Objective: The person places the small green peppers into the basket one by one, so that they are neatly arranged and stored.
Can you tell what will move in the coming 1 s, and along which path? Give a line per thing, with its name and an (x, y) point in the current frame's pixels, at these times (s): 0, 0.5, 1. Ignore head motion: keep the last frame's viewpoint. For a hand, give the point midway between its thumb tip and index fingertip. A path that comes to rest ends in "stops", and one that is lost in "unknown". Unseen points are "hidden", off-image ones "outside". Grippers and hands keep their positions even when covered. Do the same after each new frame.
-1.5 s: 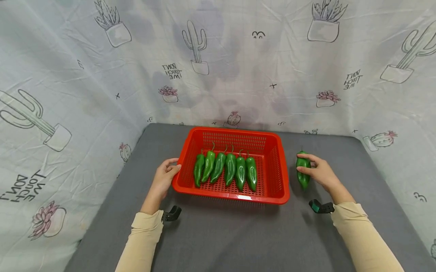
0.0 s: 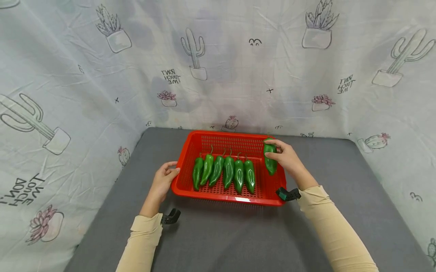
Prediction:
small green pepper: (270, 156) (260, 164) (260, 171)
right hand: (263, 148) (253, 156) (254, 164)

